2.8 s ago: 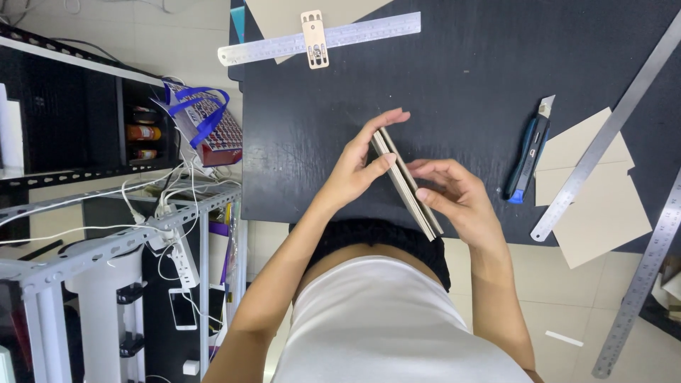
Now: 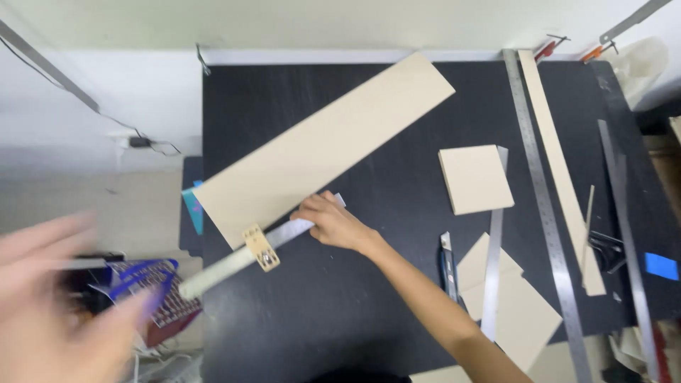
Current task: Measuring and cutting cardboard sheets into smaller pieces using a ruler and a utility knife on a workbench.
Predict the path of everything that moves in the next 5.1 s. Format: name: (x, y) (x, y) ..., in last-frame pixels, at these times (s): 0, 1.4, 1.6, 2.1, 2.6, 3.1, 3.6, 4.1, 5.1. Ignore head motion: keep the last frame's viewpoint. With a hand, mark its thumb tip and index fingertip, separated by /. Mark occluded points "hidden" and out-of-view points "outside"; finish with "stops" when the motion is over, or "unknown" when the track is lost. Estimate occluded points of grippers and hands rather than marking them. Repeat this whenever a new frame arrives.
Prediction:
short ruler with sliding stop: (264, 246) (202, 277) (180, 321) (152, 300) (160, 269) (157, 265) (155, 265) (160, 268) (165, 271)
long cardboard strip: (325, 147) (344, 180) (364, 245) (345, 266) (339, 263) (345, 259) stops
blue and black utility knife: (449, 268) (449, 268) (449, 268) (449, 268) (449, 268) (449, 268) (431, 319) (206, 293) (362, 329)
left hand: (197, 270)/(159, 219) (187, 275)/(189, 277) (168, 314)/(173, 310) (178, 289)/(176, 268) (195, 263)/(197, 252) (195, 256)/(188, 253) (199, 254)/(180, 256) (203, 259)/(193, 256) (199, 257)/(192, 255)
right hand: (313, 227)/(291, 220) (458, 108)/(471, 105) (493, 209)/(504, 199) (295, 285)/(299, 265) (271, 280)/(281, 259) (385, 276)/(394, 261) (446, 345)/(461, 335) (251, 312)/(256, 280) (362, 312)/(375, 314)

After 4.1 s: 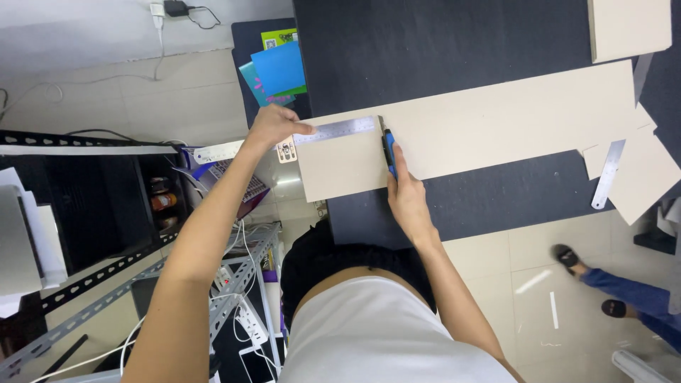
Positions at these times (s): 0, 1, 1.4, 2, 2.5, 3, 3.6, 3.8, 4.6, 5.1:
short ruler with sliding stop: (285, 139) (286, 142) (281, 141) (232, 148) (240, 147) (242, 151) (302, 85) (364, 46) (374, 8) (374, 8)
long cardboard strip: (466, 130) (465, 130) (444, 134) (410, 136) (424, 134) (421, 137) (405, 154) (405, 154) (393, 143) (393, 145)
blue and black utility knife: (389, 151) (513, 187) (543, 175) (623, 140) (619, 123) (625, 121) (632, 152) (630, 160) (623, 227) (523, 228)
medium steel ruler: (615, 157) (615, 157) (615, 157) (615, 157) (615, 157) (615, 157) (655, 107) (650, 121) (640, 128) (520, 162)
left hand: (315, 133)/(302, 130) (309, 130)/(299, 130) (305, 134)/(296, 134) (254, 144)/(247, 146) (265, 144)/(249, 138) (267, 146)/(247, 139) (314, 65)/(312, 58) (382, 25)/(378, 16) (436, 142)/(441, 117) (489, 149)/(481, 106)
right hand: (391, 179)/(394, 147) (483, 181)/(496, 182) (519, 166)/(530, 166) (593, 151)/(609, 139) (593, 139)/(604, 122) (594, 141)/(602, 132) (587, 165)/(630, 178) (587, 175)/(623, 184) outside (518, 246)/(526, 249)

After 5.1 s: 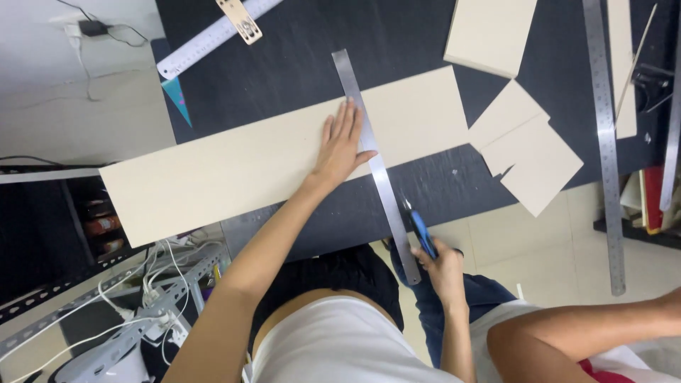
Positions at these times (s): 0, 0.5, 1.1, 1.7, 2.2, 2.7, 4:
long cardboard strip: (289, 155) (296, 150) (301, 149) (309, 145) (309, 145) (309, 148) (294, 155)
blue and black utility knife: (420, 231) (411, 170) (410, 173) (410, 168) (409, 170) (412, 162) (388, 95)
medium steel ruler: (376, 167) (373, 163) (379, 150) (377, 151) (375, 150) (376, 153) (389, 153)
left hand: (377, 153)/(362, 110) (377, 169)/(360, 112) (390, 157)/(371, 99) (387, 162)/(372, 96) stops
right hand: (412, 250)/(421, 253) (416, 197)/(414, 168) (415, 205)/(407, 171) (418, 201)/(411, 168) (416, 206)/(410, 172) (421, 195)/(414, 161) (398, 118)/(391, 93)

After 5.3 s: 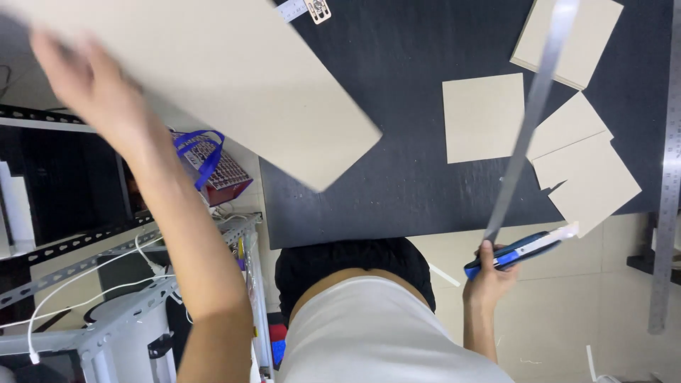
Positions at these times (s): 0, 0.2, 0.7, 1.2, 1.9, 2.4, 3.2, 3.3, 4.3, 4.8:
long cardboard strip: (223, 69) (310, 88) (315, 146) (313, 146) (316, 145) (314, 145) (314, 146) (313, 146) (321, 143) (315, 142)
blue and black utility knife: (521, 251) (524, 255) (459, 245) (435, 207) (399, 184) (398, 182) (398, 183) (396, 182) (398, 179) (374, 101)
medium steel ruler: (532, 112) (556, 119) (405, 148) (385, 168) stops
left hand: (89, 32)/(50, 5) (297, 5)/outside (350, 119)/(344, 91) (379, 164)/(366, 129) (383, 173)/(357, 114) (382, 177)/(356, 115) (382, 176)/(356, 115) (382, 176)/(355, 114) (381, 177)/(360, 107) (377, 172)/(360, 107)
right hand: (488, 242)/(497, 250) (495, 243)/(502, 250) (425, 248)/(437, 253) (424, 226)/(435, 219) (402, 212)/(405, 184) (403, 208)/(405, 181) (402, 211)/(405, 183) (401, 210)/(404, 181) (412, 215)/(402, 180) (381, 127)/(375, 98)

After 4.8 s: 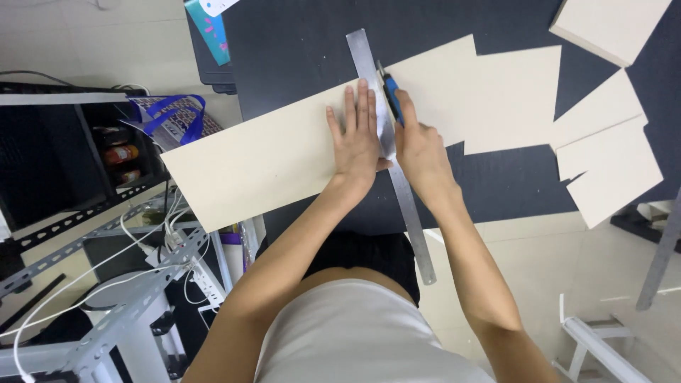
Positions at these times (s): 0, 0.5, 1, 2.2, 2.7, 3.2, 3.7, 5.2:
short ruler with sliding stop: (216, 5) (216, 5) (216, 5) (216, 5) (216, 5) (216, 5) (216, 5) outside
long cardboard strip: (317, 133) (320, 134) (318, 136) (274, 154) (271, 157) (271, 159) (279, 156) (370, 113)
blue and black utility knife: (392, 96) (419, 195) (382, 95) (505, 72) (568, 87) (551, 78) (536, 149) (560, 201)
medium steel ruler: (390, 155) (393, 153) (395, 155) (394, 165) (393, 171) (397, 174) (401, 172) (539, 100)
cardboard square: (513, 100) (513, 100) (513, 100) (513, 100) (514, 105) (493, 88) outside hidden
cardboard square: hidden hidden hidden (425, 92) (482, 93) (453, 74) (599, 1) (599, 1)
left hand: (387, 165)/(371, 92) (388, 164)/(369, 94) (388, 166)/(369, 93) (387, 166)/(371, 95) (391, 168)/(373, 97) (393, 172)/(372, 97) (292, 154)/(241, 119) outside
right hand: (399, 128)/(394, 92) (433, 226)/(424, 192) (387, 123)/(386, 86) (460, 103)/(491, 99) (516, 121)/(559, 108) (499, 106)/(528, 91) (504, 174)/(514, 175) (514, 202)/(531, 205)

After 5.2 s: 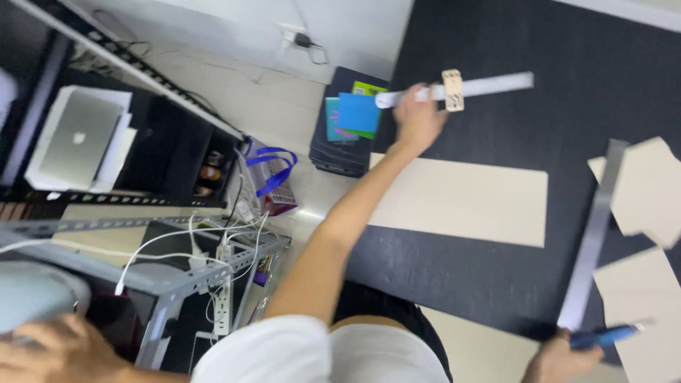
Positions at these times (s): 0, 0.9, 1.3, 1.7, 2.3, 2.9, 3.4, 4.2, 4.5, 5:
short ruler with sliding stop: (454, 90) (341, 177) (329, 167) (334, 165) (332, 164) (330, 166) (332, 171) (323, 206) (322, 210) (328, 238)
long cardboard strip: (458, 200) (426, 204) (419, 203) (418, 202) (421, 203) (418, 203) (417, 203) (420, 202) (418, 204) (478, 175)
blue and black utility knife: (606, 337) (504, 193) (500, 200) (500, 198) (408, 196) (409, 196) (443, 209) (404, 239) (432, 273) (535, 194)
medium steel ruler: (594, 236) (587, 249) stops
left hand: (442, 114)/(431, 88) (357, 176)/(346, 168) (345, 170)/(343, 148) (354, 170)/(352, 159) (358, 169)/(349, 160) (358, 167)/(349, 162) (357, 177)/(349, 162) (351, 210)/(337, 185) (353, 213)/(343, 190) (351, 241)/(349, 219)
right hand: (559, 326)/(577, 333) (467, 214)/(485, 201) (473, 214)/(505, 218) (474, 215)/(504, 216) (407, 217)/(416, 194) (405, 219)/(410, 193) (437, 213)/(460, 196) (398, 272)/(404, 244) (418, 272)/(435, 254) (500, 196)/(529, 187)

